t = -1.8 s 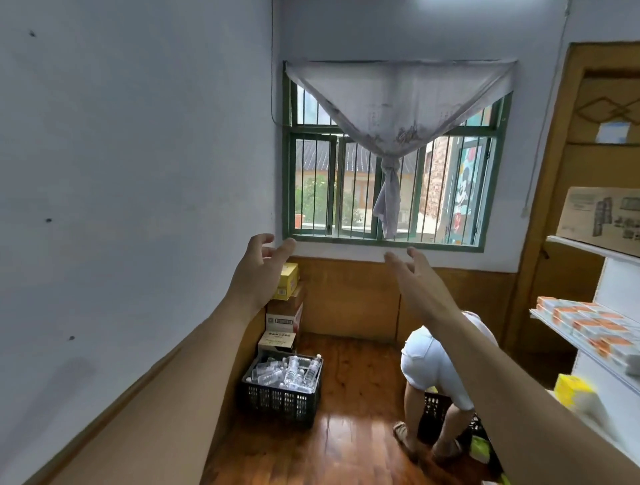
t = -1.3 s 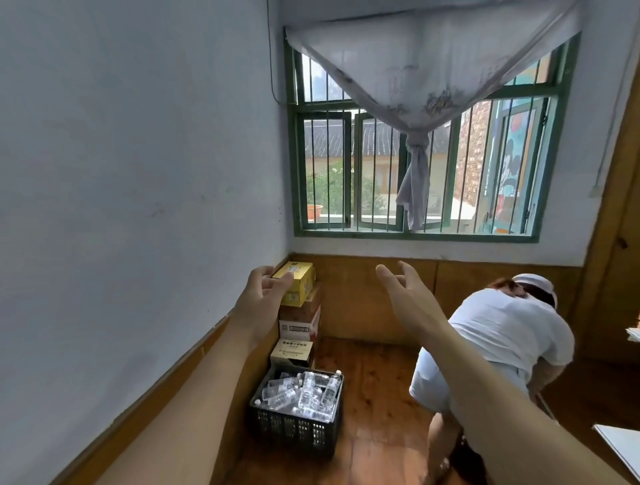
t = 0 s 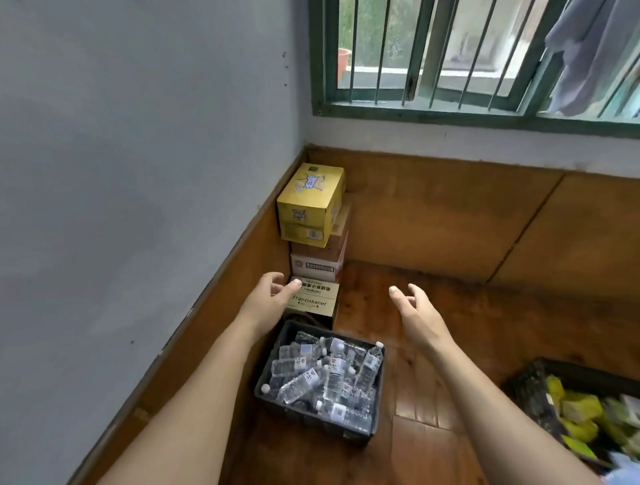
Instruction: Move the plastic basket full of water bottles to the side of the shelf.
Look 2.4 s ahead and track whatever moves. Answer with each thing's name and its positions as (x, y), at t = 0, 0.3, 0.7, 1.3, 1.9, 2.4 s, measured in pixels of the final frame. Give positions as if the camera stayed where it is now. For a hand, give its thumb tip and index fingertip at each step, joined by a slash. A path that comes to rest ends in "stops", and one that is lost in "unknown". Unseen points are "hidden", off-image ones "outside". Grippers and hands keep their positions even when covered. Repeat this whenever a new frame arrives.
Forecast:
left hand: (297, 277)/(285, 273) (294, 274)/(286, 278) (290, 289)/(286, 298) (283, 339)/(270, 347) (276, 338)/(279, 351) (276, 341)/(278, 354)
right hand: (392, 286)/(408, 282) (382, 278)/(394, 284) (368, 303)/(376, 314) (379, 358)/(384, 367) (378, 360)/(374, 378) (372, 359)/(374, 377)

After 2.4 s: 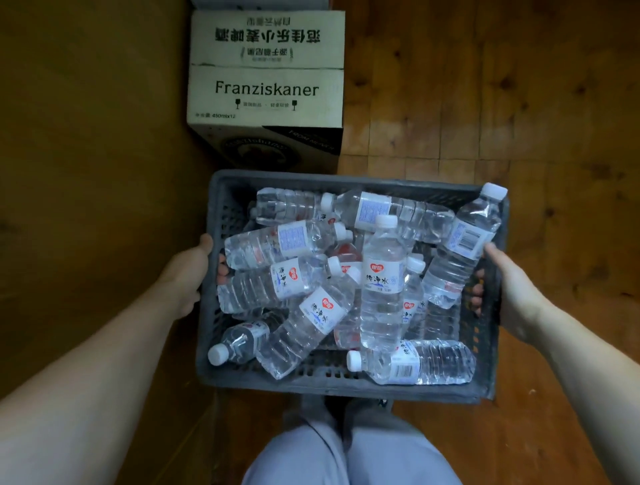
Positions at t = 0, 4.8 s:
dark plastic basket: (350, 287) outside
left hand: (209, 231)/(228, 255) outside
right hand: (482, 239)/(482, 276) outside

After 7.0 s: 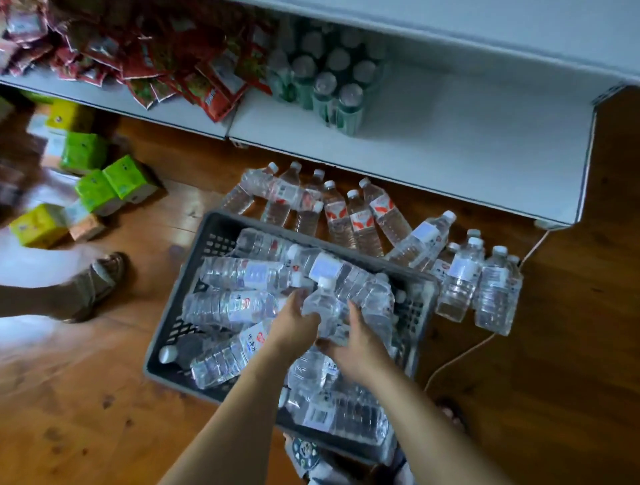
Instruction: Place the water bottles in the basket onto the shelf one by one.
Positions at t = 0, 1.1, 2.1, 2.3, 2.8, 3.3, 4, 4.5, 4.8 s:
clear water bottle with heart label: (317, 325) (589, 143) outside outside outside outside stops
clear water bottle with heart label: (332, 270) hidden hidden hidden hidden hidden hidden (350, 296) (345, 287)

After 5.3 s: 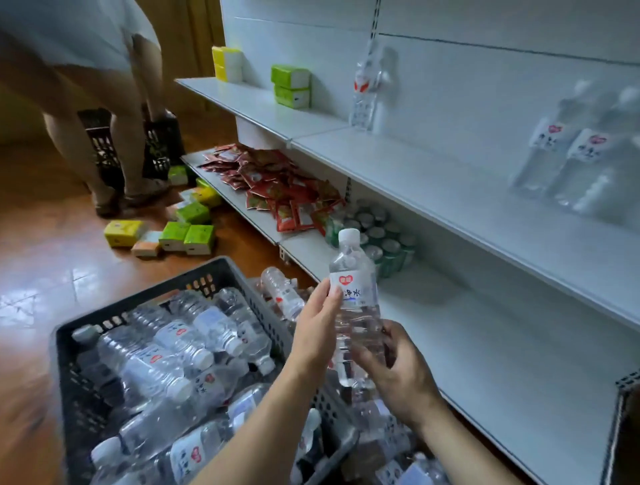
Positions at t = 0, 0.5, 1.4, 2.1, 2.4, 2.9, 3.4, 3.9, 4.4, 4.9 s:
clear water bottle with heart label: (355, 308) outside outside outside stops
clear water bottle with heart label: (262, 461) (262, 461) (262, 461) (262, 461) (262, 461) (262, 461) (251, 416) (289, 405) (507, 258) outside
left hand: (342, 287)/(356, 283) (591, 161)/(564, 169) (585, 215)/(582, 177) (579, 210)/(571, 180) (523, 214)/(525, 200) (281, 342)/(281, 350) (261, 484)/(255, 438) (291, 442)/(280, 407) (498, 292)/(483, 247) outside
right hand: (350, 343)/(363, 322) (558, 237)/(622, 174) (594, 206)/outside (589, 223)/(627, 208) (536, 226)/(542, 204) (293, 349)/(287, 319) (293, 463)/(268, 422) (299, 426)/(277, 370) (506, 269)/(517, 216) outside

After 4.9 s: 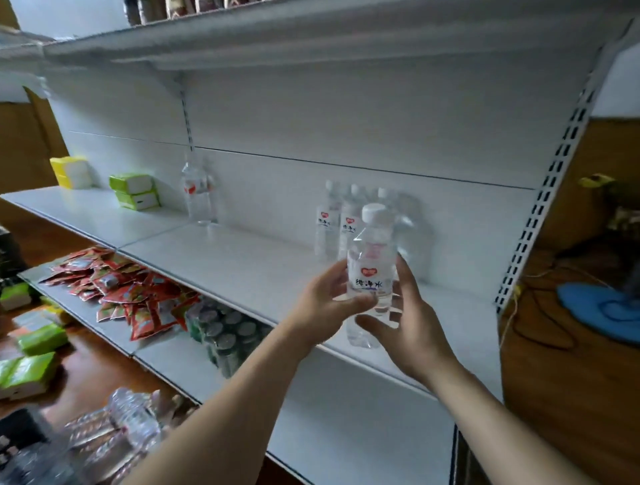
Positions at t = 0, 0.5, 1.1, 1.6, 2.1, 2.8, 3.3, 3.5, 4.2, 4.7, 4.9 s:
clear water bottle with heart label: (371, 275) (406, 255) (406, 240) stops
clear water bottle with heart label: outside outside outside outside outside outside outside (112, 433) (417, 282) (439, 254) (438, 247)
left hand: (370, 301)/(368, 270) (392, 287)/(381, 261) (383, 283)/(380, 254) (320, 300)/(322, 289) outside outside outside outside/(104, 438) (411, 287)/(408, 273) (419, 294)/(404, 263) (416, 290)/(402, 262)
right hand: (355, 317)/(395, 250) (393, 283)/(427, 243) (398, 269)/(424, 245) (338, 294)/(342, 279) outside/(42, 479) outside outside (126, 459)/(134, 355) (403, 319)/(447, 263) (424, 285)/(459, 249) (427, 279)/(458, 249)

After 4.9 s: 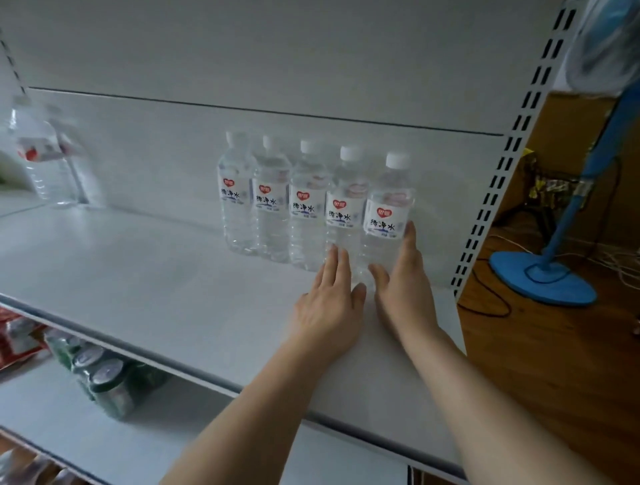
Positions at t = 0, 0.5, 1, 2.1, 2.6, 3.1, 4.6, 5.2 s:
clear water bottle with heart label: hidden hidden hidden hidden hidden (168, 396) (441, 229) hidden
left hand: (360, 279)/(342, 243) (348, 278)/(331, 249) outside/(0, 450) unknown
right hand: (374, 263)/(411, 222) (363, 296)/(389, 273) outside unknown

